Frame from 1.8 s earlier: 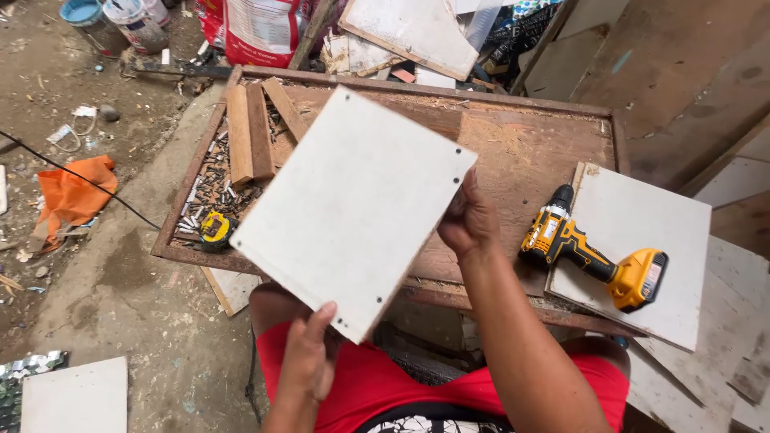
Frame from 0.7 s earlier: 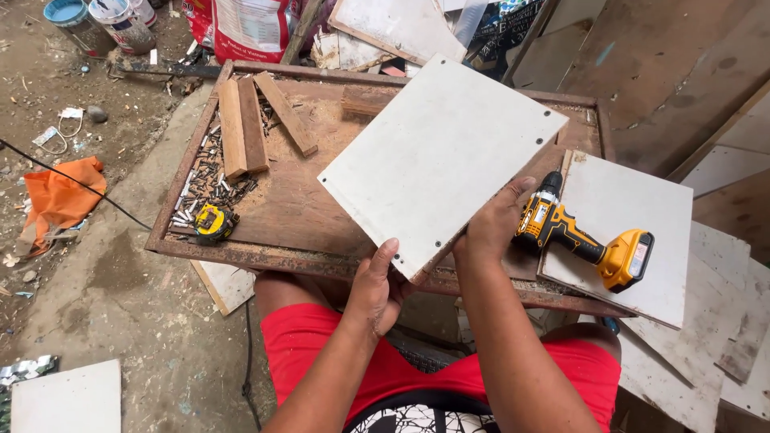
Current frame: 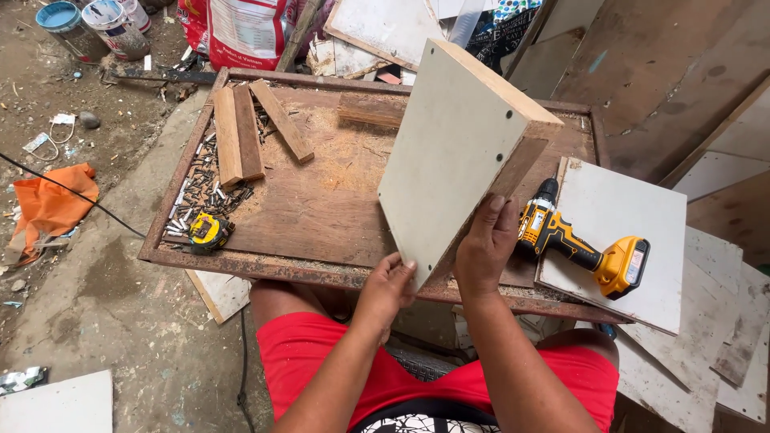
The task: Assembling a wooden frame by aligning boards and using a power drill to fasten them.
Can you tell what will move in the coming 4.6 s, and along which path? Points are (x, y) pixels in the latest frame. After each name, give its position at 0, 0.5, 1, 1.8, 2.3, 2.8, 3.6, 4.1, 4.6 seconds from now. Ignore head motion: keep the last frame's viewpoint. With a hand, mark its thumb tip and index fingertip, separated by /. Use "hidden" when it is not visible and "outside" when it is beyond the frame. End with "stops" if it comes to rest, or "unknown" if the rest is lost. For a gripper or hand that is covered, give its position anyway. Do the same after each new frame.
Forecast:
wooden frame with white panel: (463, 162) (411, 144) (399, 222) (391, 240) (390, 241) (391, 240) (390, 241) (390, 240) (413, 152)
left hand: (414, 261)/(404, 257) (350, 234)/(370, 194) (331, 237)/(345, 245) (311, 252)/(306, 270) (393, 299)/(382, 280) (421, 309)/(407, 291) (409, 307)/(401, 298) (401, 298)/(400, 297) (414, 240)/(392, 220)
right hand: (506, 201)/(482, 204) (405, 244)/(433, 221) (383, 297)/(393, 280) (491, 229)/(482, 221) (457, 244)/(474, 222) (457, 244)/(474, 222) (458, 244)/(474, 222) (479, 232)/(476, 223) (457, 256)/(435, 256)

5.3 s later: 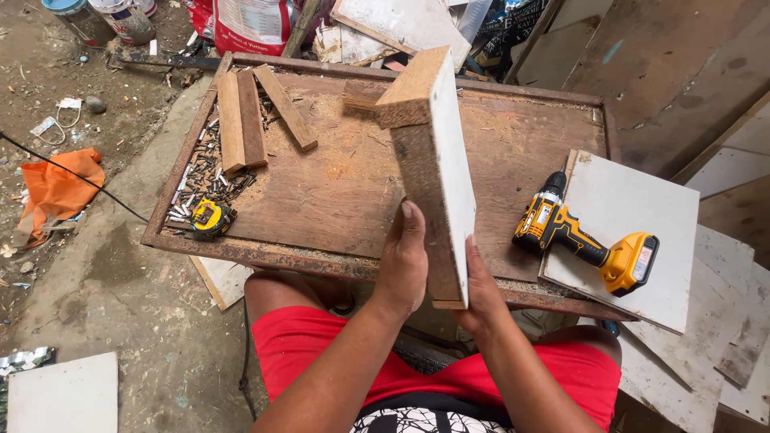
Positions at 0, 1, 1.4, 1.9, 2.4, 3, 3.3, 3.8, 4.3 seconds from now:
wooden frame with white panel: (436, 168) (440, 168) (411, 179) (411, 187) (408, 192) (411, 193) (421, 193) (398, 209) (465, 248)
left hand: (417, 200)/(425, 178) (432, 148)/(430, 131) (363, 136)/(342, 104) (363, 183)/(346, 155) (362, 213)/(341, 179) (375, 227)/(350, 190) (392, 227)/(370, 188) (378, 179)/(333, 166) (343, 242)/(377, 232)
right hand: (466, 229)/(434, 235) (482, 240)/(453, 254) (461, 238)/(436, 253) (448, 248)/(426, 265) (456, 279)/(432, 281) (459, 280)/(431, 286) (462, 280)/(433, 288) (452, 288)/(431, 291) (614, 231)/(548, 204)

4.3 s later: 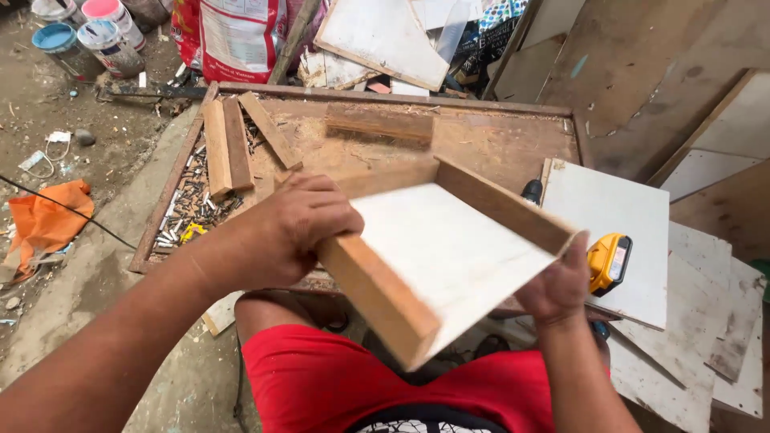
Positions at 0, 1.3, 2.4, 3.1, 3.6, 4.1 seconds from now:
wooden frame with white panel: (443, 253) (387, 203) (384, 232) stops
left hand: (323, 252)/(354, 240) (320, 239)/(311, 239) (320, 254)/(304, 240) (325, 244)/(308, 241) stops
right hand: (584, 230)/(522, 208) (443, 273)/(464, 256) (456, 254)/(466, 225) (462, 242)/(464, 223) (464, 241)/(464, 223) (471, 240)/(464, 222)

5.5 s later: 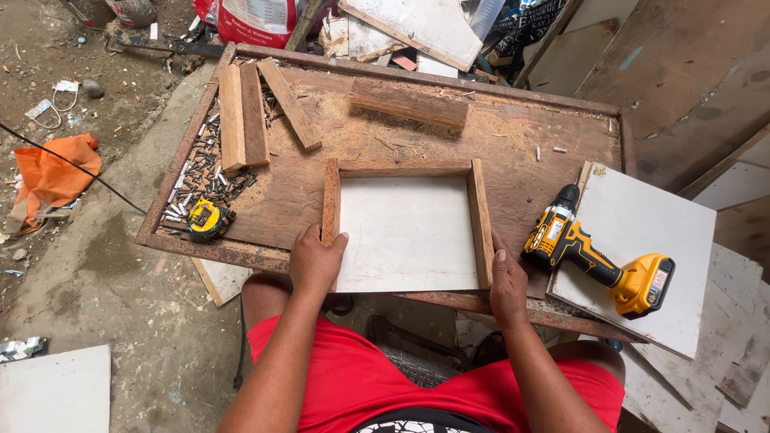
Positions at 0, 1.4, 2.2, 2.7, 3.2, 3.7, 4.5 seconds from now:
weathered brown wooden strip: (289, 105) (289, 105) (289, 105) (289, 105) (285, 85) (356, 162) (405, 234)
left hand: (343, 237)/(326, 234) (343, 237)/(326, 235) (343, 238)/(325, 235) (318, 156)/(297, 132) (303, 125)/(296, 115) (351, 237)/(355, 199) (388, 299)/(401, 262)

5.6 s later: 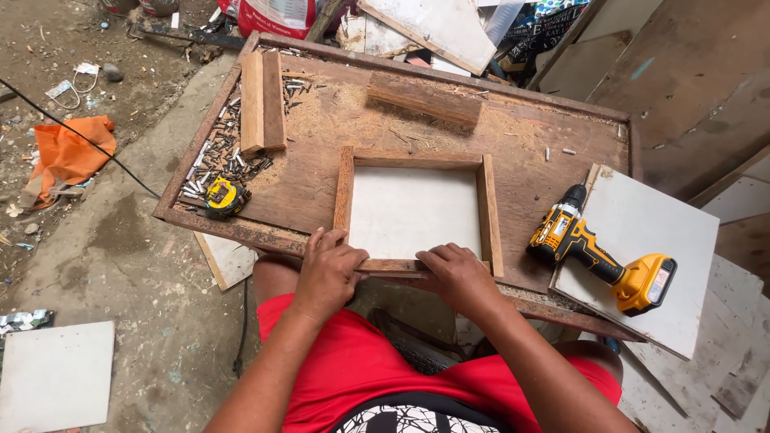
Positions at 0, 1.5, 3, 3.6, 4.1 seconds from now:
weathered brown wooden strip: (403, 267) (418, 268) (418, 268) (412, 157) (306, 123)
left hand: (365, 276)/(365, 262) (355, 285)/(319, 233) (359, 279)/(330, 247) (388, 188)/(389, 181) (314, 165)/(293, 137)
right hand: (420, 277)/(418, 257) (482, 290)/(508, 256) (478, 289)/(506, 262) stops

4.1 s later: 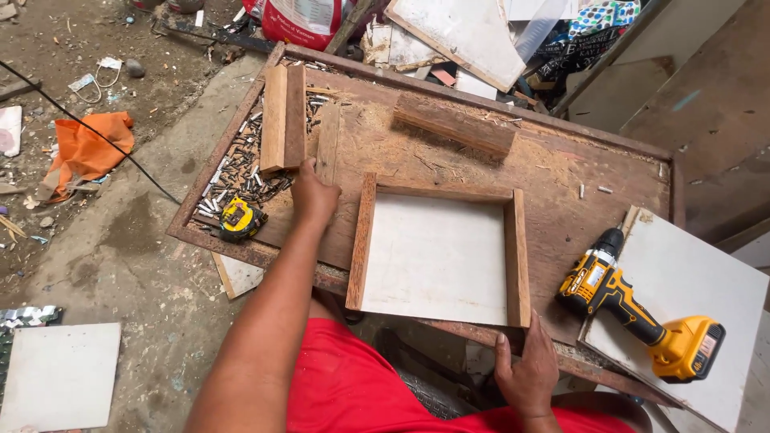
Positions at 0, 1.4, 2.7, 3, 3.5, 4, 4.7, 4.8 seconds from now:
left hand: (333, 192)/(313, 160) (336, 189)/(309, 163) (336, 188)/(308, 163) (335, 189)/(309, 163) (336, 190)/(310, 161) (292, 146)/(263, 136) (297, 143)/(269, 122) (325, 141)/(303, 113)

